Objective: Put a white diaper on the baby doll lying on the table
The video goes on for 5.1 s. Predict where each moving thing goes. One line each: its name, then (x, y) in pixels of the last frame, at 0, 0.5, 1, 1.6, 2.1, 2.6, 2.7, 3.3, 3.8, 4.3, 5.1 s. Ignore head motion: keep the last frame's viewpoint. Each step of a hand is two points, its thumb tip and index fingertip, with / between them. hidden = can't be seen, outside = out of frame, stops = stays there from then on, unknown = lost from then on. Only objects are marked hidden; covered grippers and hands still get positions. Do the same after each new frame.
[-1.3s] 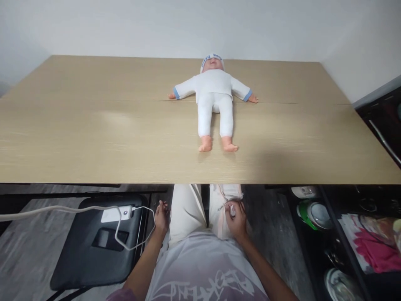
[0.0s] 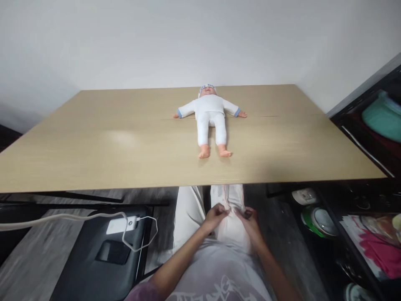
baby doll in white outfit: (210, 112) (210, 112) (210, 112) (210, 112) (210, 112) (208, 109) (206, 105) (201, 96) (204, 106) (207, 112) (207, 112)
white diaper: (230, 214) (223, 215) (214, 198) (214, 191) (212, 182) (214, 179) (216, 185) (212, 158) (208, 137) stops
left hand: (231, 210)/(224, 212) (220, 231)/(222, 213) (210, 195)/(206, 201) (200, 195)/(203, 190) (201, 147)/(222, 141) (220, 140)/(226, 139) (222, 124)/(225, 116) (217, 98)/(217, 91) (216, 128)/(220, 118) (190, 147)/(202, 137) (190, 144)/(201, 139)
right hand: (236, 209)/(243, 207) (234, 217)/(247, 208) (225, 198)/(235, 192) (206, 179)/(203, 164) (206, 179)/(203, 164) (206, 175)/(202, 160) (204, 165)/(201, 150) unknown

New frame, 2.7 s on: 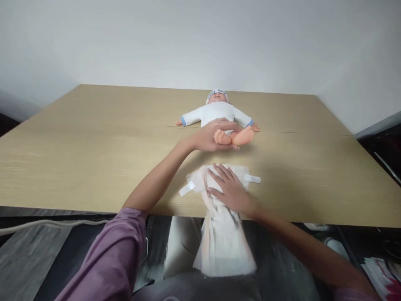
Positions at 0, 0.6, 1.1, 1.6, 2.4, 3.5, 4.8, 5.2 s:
baby doll in white outfit: (218, 120) (212, 108) (215, 120) (216, 124) (216, 124) (218, 137) stops
white diaper: (222, 216) (219, 183) (217, 157) (217, 157) (217, 157) (217, 128) (220, 149) (220, 149)
left hand: (238, 149)/(242, 138) (236, 118)/(236, 107) (230, 152)/(235, 140) (194, 165)/(209, 155) (194, 161)/(208, 158) (210, 111)/(211, 116) (237, 146)/(232, 132) (235, 147)/(231, 127)

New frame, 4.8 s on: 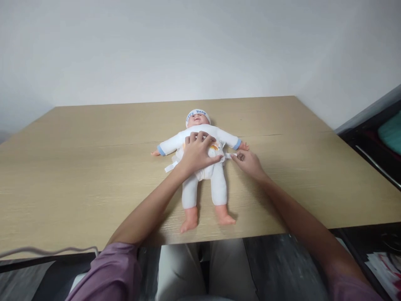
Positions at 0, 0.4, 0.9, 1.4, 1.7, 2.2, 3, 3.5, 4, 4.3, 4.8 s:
left hand: (222, 157)/(215, 142) (220, 158)/(214, 138) (208, 148)/(206, 133) (177, 164)/(171, 163) (172, 156)/(166, 165) (190, 140)/(190, 149) (182, 155)/(183, 157) (204, 176)/(193, 178) (199, 173)/(196, 176) (199, 173)/(192, 171) (197, 169)/(185, 164)
right hand: (232, 155)/(238, 159) (216, 144)/(220, 150) (215, 164)/(208, 147) (203, 159)/(198, 151) (184, 153)/(191, 149) (190, 145)/(195, 150) (195, 155)/(191, 154) (208, 175)/(212, 178) (206, 179)/(206, 174) (207, 174)/(212, 169) (212, 169)/(218, 167)

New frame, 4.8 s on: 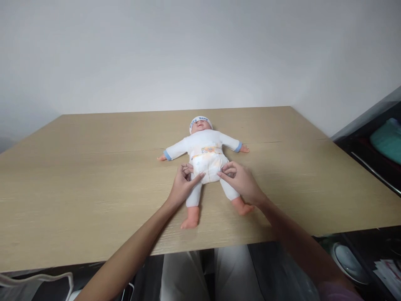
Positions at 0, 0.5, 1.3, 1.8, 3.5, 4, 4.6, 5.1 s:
baby doll in white outfit: (206, 153) (206, 153) (206, 153) (206, 153) (206, 153) (206, 153) (207, 151) (222, 187)
white diaper: (208, 165) (206, 165) (208, 164) (208, 164) (209, 163) (209, 163) (209, 163) (238, 201)
left hand: (204, 174)/(191, 169) (200, 172)/(188, 169) (203, 169)/(205, 149) (194, 166)/(202, 154) unknown
right hand: (218, 174)/(224, 172) (217, 174)/(219, 176) (220, 166)/(212, 150) (221, 166)/(213, 153) unknown

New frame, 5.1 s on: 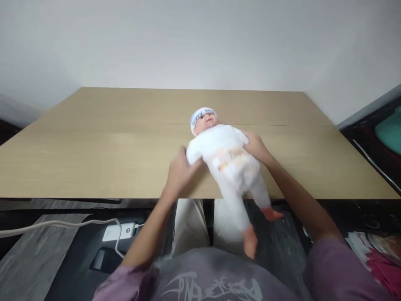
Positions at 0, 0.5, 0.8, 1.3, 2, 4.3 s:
baby doll in white outfit: (227, 156) (226, 259) (220, 261) (222, 265) (222, 265) (214, 281)
white diaper: (239, 170) (246, 279) (239, 274) (237, 274) (243, 280) (242, 228)
left hand: (201, 160)/(190, 158) (192, 291)/(190, 273) outside/(186, 274) outside/(187, 275) (235, 284)/(234, 275) outside/(253, 288)
right hand: (240, 143)/(235, 136) (236, 228)/(225, 218) (233, 243)/(230, 235) (238, 249)/(232, 244) (239, 253)/(238, 251) (250, 248)/(255, 252)

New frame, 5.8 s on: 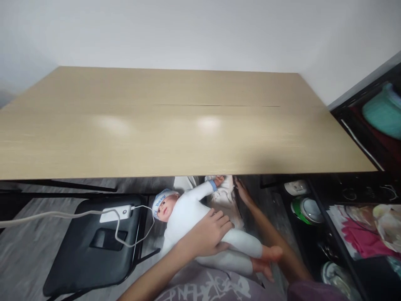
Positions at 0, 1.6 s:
baby doll in white outfit: (199, 226) (227, 200)
left hand: (231, 249)/(229, 234) (195, 182)/(190, 168)
right hand: (239, 177)/(235, 180) (249, 175)/(245, 165)

